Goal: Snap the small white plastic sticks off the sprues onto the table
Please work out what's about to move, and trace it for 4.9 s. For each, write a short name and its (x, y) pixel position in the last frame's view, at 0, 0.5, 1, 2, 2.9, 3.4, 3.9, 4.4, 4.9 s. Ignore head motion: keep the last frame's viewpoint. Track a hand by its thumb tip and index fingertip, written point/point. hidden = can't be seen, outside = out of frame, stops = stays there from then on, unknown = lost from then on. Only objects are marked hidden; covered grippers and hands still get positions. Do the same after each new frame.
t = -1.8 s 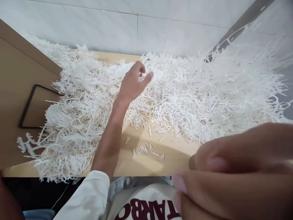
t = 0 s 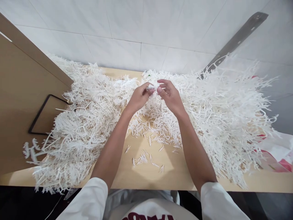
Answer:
white branched plastic sprue: (152, 89) (151, 95) (153, 95) (153, 93) (148, 90) (149, 91) (152, 94) (152, 92) (155, 96)
left hand: (157, 89)/(153, 92) (156, 87)/(147, 96) (161, 95)/(153, 96) (159, 91)/(157, 90) (154, 90)/(151, 89) (154, 91)/(151, 90) (159, 95)/(157, 95) (158, 93)/(156, 94) (159, 95)/(159, 97)
right hand: (156, 90)/(156, 86) (152, 97)/(161, 106) (157, 92)/(157, 90) (157, 94)/(160, 96) (165, 88)/(164, 88) (161, 92)/(164, 88) (159, 93)/(158, 89) (163, 87)/(161, 86) (159, 95)/(158, 95)

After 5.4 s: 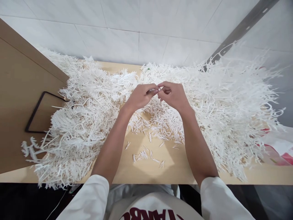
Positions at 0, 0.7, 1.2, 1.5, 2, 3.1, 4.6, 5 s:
white branched plastic sprue: (155, 92) (155, 88) (150, 87) (153, 93) (163, 99) (155, 90) (158, 92) (156, 93)
left hand: (157, 91)/(159, 94) (161, 87)/(159, 93) (158, 86)/(156, 91) (162, 89)/(158, 95) (169, 96)/(169, 98) (163, 90)/(156, 87) (162, 83)/(159, 87) (160, 80)/(158, 87)
right hand: (159, 92)/(157, 92) (163, 78)/(164, 85) (183, 72)/(180, 73) (157, 87)/(155, 87) (180, 72)/(174, 77) (159, 89)/(161, 87) (161, 89)/(163, 94) (160, 90)/(160, 96)

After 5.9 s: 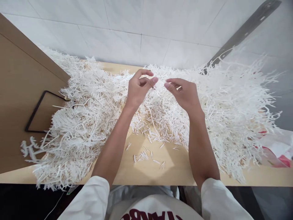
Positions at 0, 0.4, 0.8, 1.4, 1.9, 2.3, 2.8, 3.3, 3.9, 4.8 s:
white branched plastic sprue: (154, 89) (161, 90) (164, 88) (166, 88) (161, 95) (160, 95) (143, 90) (155, 94) (156, 94) (160, 87)
left hand: (158, 78)/(155, 77) (166, 87)/(161, 83) (165, 89)/(163, 86) (168, 88)/(166, 89) (162, 93)/(162, 95) (157, 92)/(156, 95) (144, 86)/(143, 92) (160, 91)/(157, 96) (155, 86)/(157, 91) (163, 85)/(160, 84)
right hand: (168, 82)/(165, 85) (163, 88)/(162, 87) (170, 81)/(168, 83) (172, 81)/(170, 81) (165, 90)/(166, 95) (165, 92)/(168, 95) (168, 86)/(164, 92) (160, 89)/(158, 93) (159, 88)/(166, 97) (166, 85)/(162, 83)

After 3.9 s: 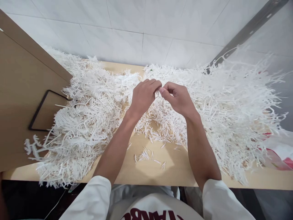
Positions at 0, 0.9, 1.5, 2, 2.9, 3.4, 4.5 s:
white branched plastic sprue: (157, 94) (162, 87) (161, 84) (159, 89) (160, 92) (158, 89) (161, 91)
left hand: (157, 86)/(159, 91) (165, 85)/(162, 84) (166, 85)/(163, 81) (165, 86)/(160, 91) (168, 87)/(164, 92) (151, 85)/(155, 89) (168, 87)/(155, 97)
right hand: (160, 88)/(167, 96) (168, 84)/(164, 83) (170, 82)/(166, 81) (165, 87)/(164, 90) (170, 88)/(171, 95) (168, 102)/(173, 112) (167, 93)/(176, 100)

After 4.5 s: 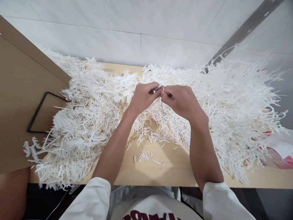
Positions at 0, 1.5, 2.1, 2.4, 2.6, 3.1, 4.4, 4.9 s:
white branched plastic sprue: (158, 91) (140, 93) (150, 102) (146, 99) (143, 99) (149, 102) (141, 98) (138, 97)
left hand: (165, 87)/(153, 97) (145, 82)/(140, 89) (156, 89)/(148, 94) (150, 86)/(144, 93) (147, 83)/(145, 90) (155, 86)/(147, 93) (145, 75)/(145, 86) (145, 77)/(142, 88)
right hand: (164, 93)/(173, 100) (149, 108)/(160, 115) (154, 95)/(159, 101) (153, 103)/(163, 109) (155, 94)/(154, 91) (151, 101)/(161, 106) (149, 90)/(153, 93) (134, 113)/(146, 121)

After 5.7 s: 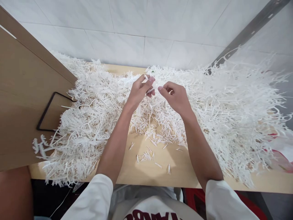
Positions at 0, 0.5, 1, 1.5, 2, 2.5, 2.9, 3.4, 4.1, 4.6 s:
white branched plastic sprue: (149, 97) (153, 98) (157, 96) (159, 94) (149, 87) (150, 84) (152, 84) (149, 85) (155, 89) (156, 91)
left hand: (154, 78)/(155, 82) (151, 79)/(154, 83) (157, 87)/(154, 91) (155, 93)/(153, 89) (139, 75)/(139, 78) (140, 73)/(141, 80) (144, 74)/(144, 80) (144, 74)/(145, 77) (163, 91)/(153, 92) (156, 90)/(158, 93)
right hand: (160, 87)/(164, 95) (162, 85)/(164, 85) (181, 75)/(173, 67) (168, 83)/(166, 83) (167, 93)/(167, 92) (177, 81)/(178, 78) (164, 87)/(171, 71) (162, 87)/(159, 88) (160, 88)/(163, 88) (156, 94)/(160, 91)

